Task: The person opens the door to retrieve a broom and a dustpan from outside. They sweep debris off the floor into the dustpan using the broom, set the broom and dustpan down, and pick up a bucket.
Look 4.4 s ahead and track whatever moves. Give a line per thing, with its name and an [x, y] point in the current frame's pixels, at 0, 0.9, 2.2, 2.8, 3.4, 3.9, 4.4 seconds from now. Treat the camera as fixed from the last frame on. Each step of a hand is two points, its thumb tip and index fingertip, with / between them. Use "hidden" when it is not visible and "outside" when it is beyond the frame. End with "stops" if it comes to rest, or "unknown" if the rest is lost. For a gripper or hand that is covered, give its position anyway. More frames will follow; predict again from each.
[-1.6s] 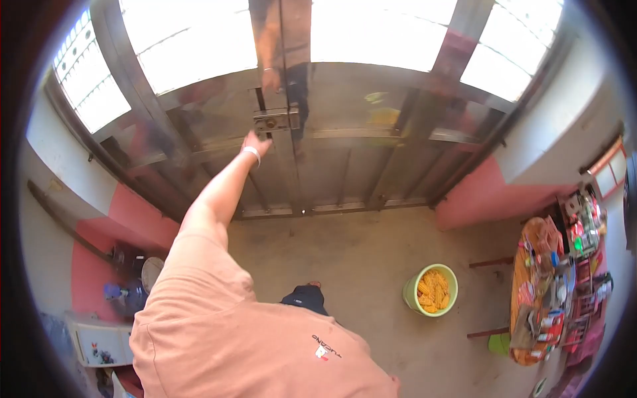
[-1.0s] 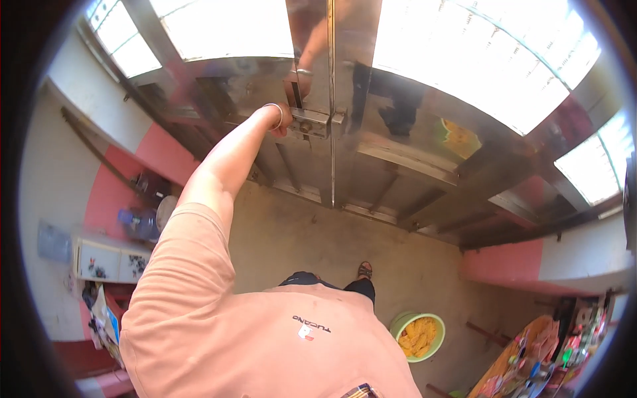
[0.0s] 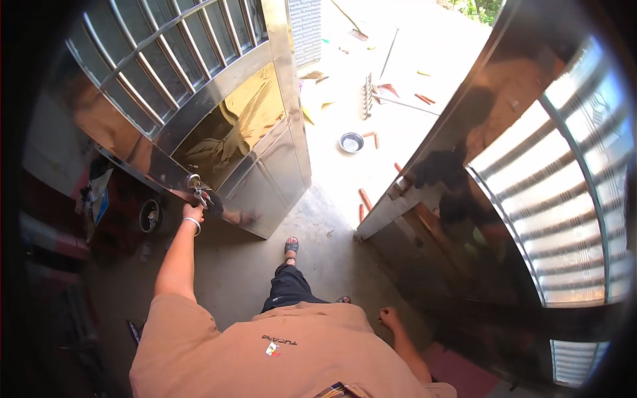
pink long-handled dustpan: [386, 91] [386, 91] [386, 91] [385, 93] [380, 98] [395, 71] [450, 106]
left hand: [204, 203]/[198, 205] [330, 165]/[332, 164] [385, 69]/[385, 66] [397, 38]/[401, 34] [387, 39]/[390, 38] [441, 44]/[440, 42] [480, 74]/[483, 75]
right hand: [380, 313]/[377, 315] [345, 195]/[345, 198] [439, 142]/[437, 145] [450, 124]/[449, 127] [436, 98]/[435, 101] [431, 113]/[429, 116] [383, 137]/[381, 136]

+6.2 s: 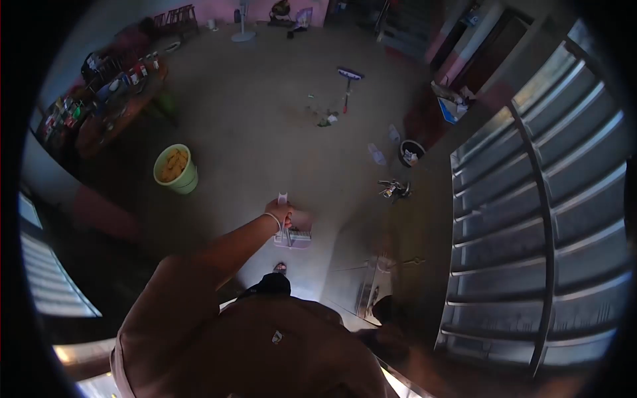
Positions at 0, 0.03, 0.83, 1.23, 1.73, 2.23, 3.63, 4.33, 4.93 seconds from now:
pink long-handled dustpan: [294, 230] [293, 224] [292, 123] [290, 105] [281, 133] [269, 160] [294, 108] stops
purple broom with red grip: [349, 80] [349, 80] [349, 80] [349, 80] [349, 80] [349, 96] [349, 72] [354, 67] [321, 71]
pile of dirt, leaves and wrappers: [322, 115] [322, 115] [322, 115] [322, 115] [322, 115] [322, 115] [322, 115] [326, 92] [319, 89]
left hand: [293, 208]/[290, 205] [292, 203]/[289, 201] [265, 112]/[262, 114] [266, 101]/[263, 103] [253, 111]/[251, 112] [272, 100]/[271, 101] [273, 99]/[273, 102] [276, 95]/[275, 98] [295, 102]/[295, 106]
right hand: [359, 344]/[358, 346] [358, 341]/[356, 344] [338, 191]/[339, 196] [352, 146]/[353, 149] [345, 113]/[345, 116] [343, 117]/[348, 117] [366, 97]/[367, 102] [372, 93]/[372, 95] [336, 74]/[337, 76]

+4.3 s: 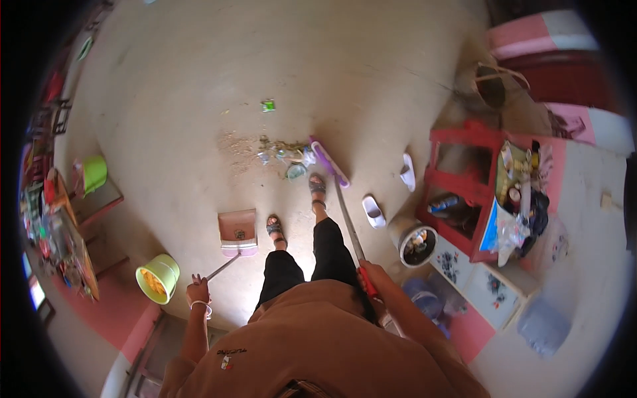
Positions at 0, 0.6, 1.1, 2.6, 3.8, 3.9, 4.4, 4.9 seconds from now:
pink long-handled dustpan: [238, 233] [234, 234] [221, 250] [231, 286] [232, 245] [235, 233] [264, 200] [246, 203]
purple broom with red grip: [331, 169] [275, 55] [261, 154] [176, 261] [272, 192] [263, 192] [372, 172] [316, 194]
pile of dirt, leaves and wrappers: [284, 154] [269, 155] [251, 179] [240, 201] [296, 162] stops
left hand: [203, 279]/[206, 288] [235, 310]/[239, 319] [239, 311]/[244, 319] [240, 347]/[241, 352] [203, 295]/[196, 293] [202, 283]/[195, 280] [210, 238]/[206, 232] [211, 224]/[205, 219]
right hand: [361, 258]/[357, 270] [302, 99]/[305, 108] [359, 183]/[373, 192] [239, 273]/[244, 275] [315, 243]/[311, 235] [327, 251]/[321, 241] [362, 255]/[369, 239] [298, 245]/[303, 237]

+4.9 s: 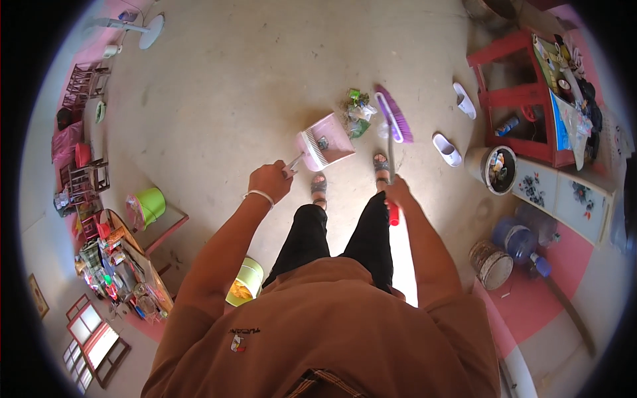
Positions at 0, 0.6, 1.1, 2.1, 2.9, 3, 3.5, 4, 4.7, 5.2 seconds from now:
pink long-handled dustpan: [324, 142] [312, 152] [315, 151] [302, 165] [296, 174] [297, 175] [290, 183] [284, 185] [266, 193] [262, 195]
purple broom with red grip: [392, 119] [326, 141] [332, 97] [322, 125] [324, 170] [317, 175] [392, 192] [304, 193] [286, 187] [295, 189]
pile of dirt, leaves and wrappers: [358, 111] [319, 138] [325, 121] [319, 156] [301, 165] [301, 167] [300, 174] [292, 176] [279, 183] [276, 185]
left hand: [291, 174]/[282, 173] [279, 182]/[271, 182] [296, 189]/[288, 194] [293, 215]/[288, 218] [269, 219]/[264, 217] [263, 222]/[259, 219] [243, 214]/[240, 210] [236, 229]/[233, 224] [240, 232]/[237, 229] [234, 239]/[232, 234]
right hand: [388, 187]/[390, 179] [355, 239]/[356, 223] [371, 154]/[372, 148] [386, 162]/[385, 155] [372, 241]/[373, 227] [376, 259]/[378, 241] [372, 253]/[374, 249] [338, 287]/[344, 267] [334, 262]/[337, 248] [317, 257]/[318, 250]

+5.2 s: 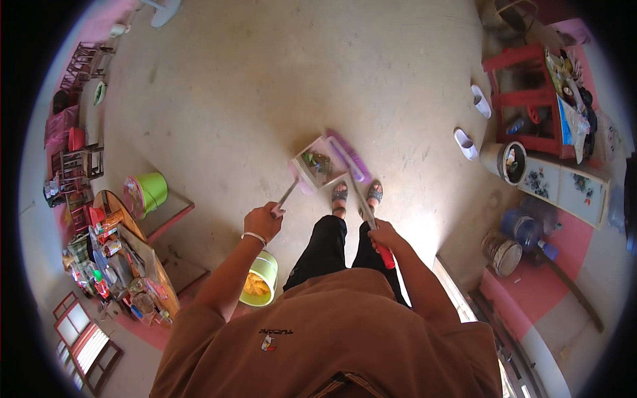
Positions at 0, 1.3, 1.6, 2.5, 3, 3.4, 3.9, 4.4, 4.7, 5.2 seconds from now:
pink long-handled dustpan: [318, 164] [290, 107] [291, 88] [301, 13] outside outside outside outside outside [252, 29]
purple broom with red grip: [348, 162] outside outside outside outside outside outside outside [185, 15] [130, 101]
pile of dirt, leaves and wrappers: [317, 162] [289, 104] [289, 86] [298, 12] outside outside outside outside outside [251, 31]
left hand: [281, 213]/[276, 208] [296, 187]/[298, 192] [281, 159]/[286, 166] [294, 28]/[294, 42] outside/[331, 11] outside outside outside outside outside
right hand: [371, 234]/[371, 228] outside [380, 29]/[369, 20] outside outside outside outside outside outside [149, 66]/[149, 67]

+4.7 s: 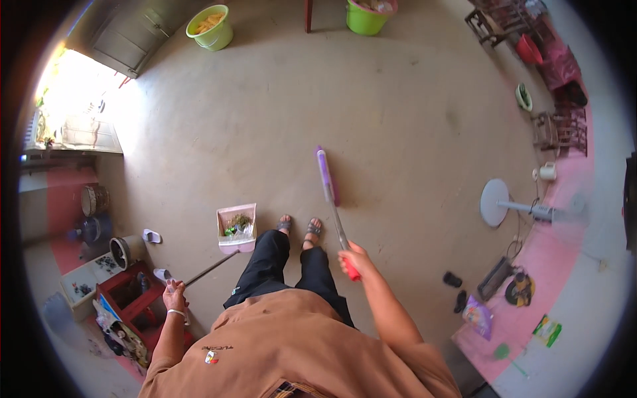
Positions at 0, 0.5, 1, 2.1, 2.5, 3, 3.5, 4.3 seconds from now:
pink long-handled dustpan: [237, 228] [230, 193] [219, 171] [238, 230] [262, 251] [279, 257] [281, 235] [219, 212]
purple broom with red grip: [327, 182] [353, 62] [272, 88] [192, 144] [194, 165] [225, 244] [181, 179] [159, 170]
pile of dirt, leaves and wrappers: [237, 225] [229, 190] [218, 169] [235, 230] [258, 251] [276, 258] [279, 237] [217, 213]
left hand: [182, 283]/[181, 282] [180, 261]/[180, 262] [182, 239]/[184, 243] [271, 307]/[274, 309] [303, 308]/[305, 310] [338, 302]/[342, 303] [347, 290]/[355, 287] [270, 265]/[278, 265]
right hand: [341, 254]/[346, 242] [353, 107]/[355, 107] [299, 145]/[304, 140] [226, 158]/[228, 156] [238, 163]/[241, 164] [238, 200]/[242, 201] [209, 133]/[211, 134] [174, 128]/[178, 129]

